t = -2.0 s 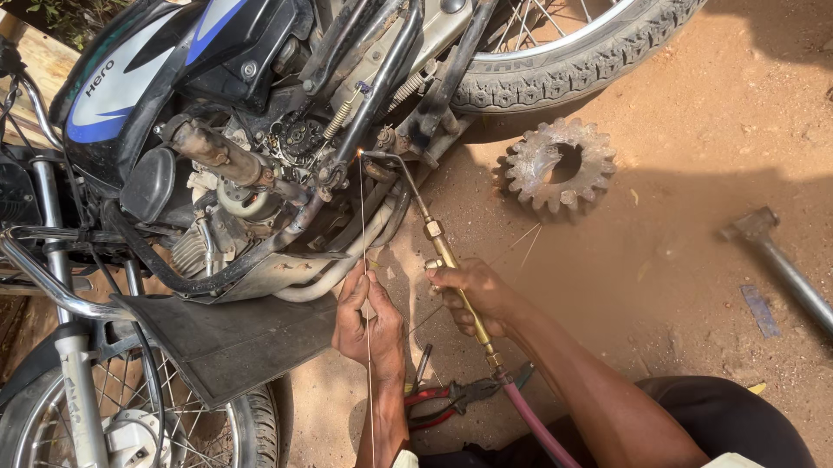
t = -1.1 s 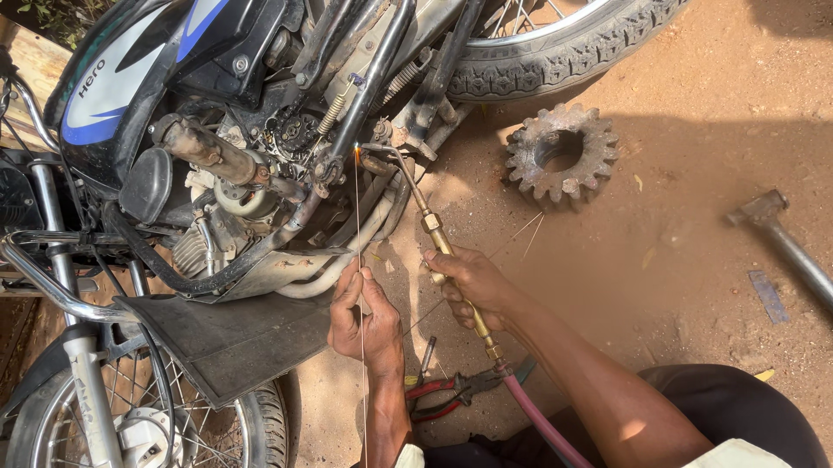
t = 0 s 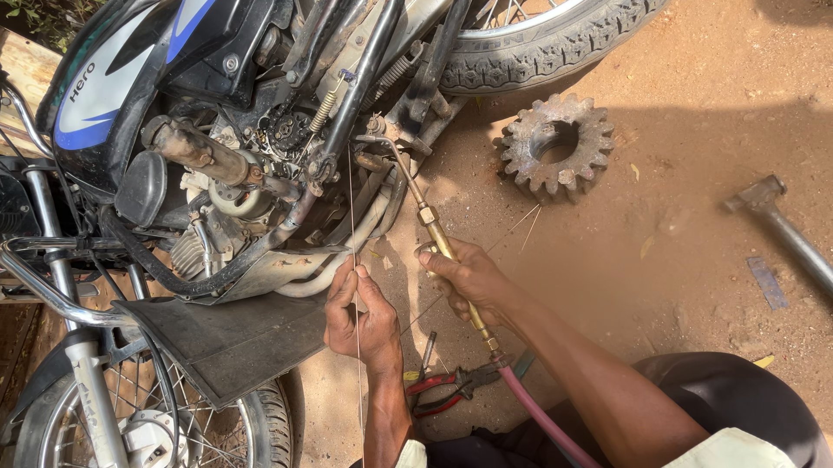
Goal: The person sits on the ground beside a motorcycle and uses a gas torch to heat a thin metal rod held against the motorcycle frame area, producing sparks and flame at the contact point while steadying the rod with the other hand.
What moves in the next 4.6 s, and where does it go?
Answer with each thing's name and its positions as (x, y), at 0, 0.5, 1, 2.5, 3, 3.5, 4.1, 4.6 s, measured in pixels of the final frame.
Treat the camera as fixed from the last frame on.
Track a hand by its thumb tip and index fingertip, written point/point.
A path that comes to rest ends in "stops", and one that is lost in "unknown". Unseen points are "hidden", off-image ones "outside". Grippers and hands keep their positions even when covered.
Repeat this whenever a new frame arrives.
thin metal filler rod: (357, 302) (354, 307) (332, 318) (325, 316) (326, 314) stops
left hand: (362, 272)/(353, 274) (360, 275)/(352, 282) (349, 290)/(343, 287) (331, 283)/(328, 290) (338, 276)/(330, 282) stops
right hand: (418, 253)/(421, 254) (419, 250)/(426, 269) (420, 262)/(432, 269) (419, 255)/(428, 275) (423, 263)/(433, 275) (423, 252)/(426, 268) stops

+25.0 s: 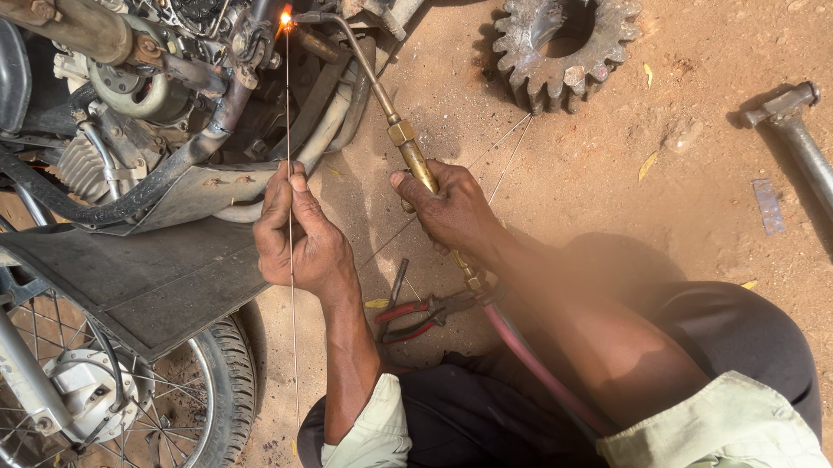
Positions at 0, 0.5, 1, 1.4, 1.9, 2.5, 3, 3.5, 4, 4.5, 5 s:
brass gas welding torch: (410, 152) (410, 152) (408, 154) (408, 154) (407, 153) (451, 206) (430, 231) (421, 242) (407, 237) (401, 249) (394, 251)
thin metal filler rod: (290, 221) (290, 225) (289, 227) (289, 226) (289, 224) (295, 271) (404, 319) (338, 364) (369, 356) (381, 340) (351, 361)
left hand: (300, 186)/(295, 188) (300, 187)/(293, 190) (299, 187)/(291, 187) (297, 188)/(291, 186) (299, 188)/(291, 189) (331, 212)/(308, 177) (447, 260)/(429, 242) (421, 279)/(416, 251) (417, 263)/(403, 262) (422, 262)/(399, 264) (421, 268)/(389, 279)
right hand: (392, 177)/(408, 203) (392, 177)/(408, 202) (392, 179)/(410, 204) (392, 181)/(408, 204) (392, 180)/(409, 203) (428, 228)/(433, 244) (426, 285)/(430, 280) (417, 296)/(418, 299) (409, 300)/(401, 300) (406, 307)/(402, 301) (400, 313)/(394, 310)

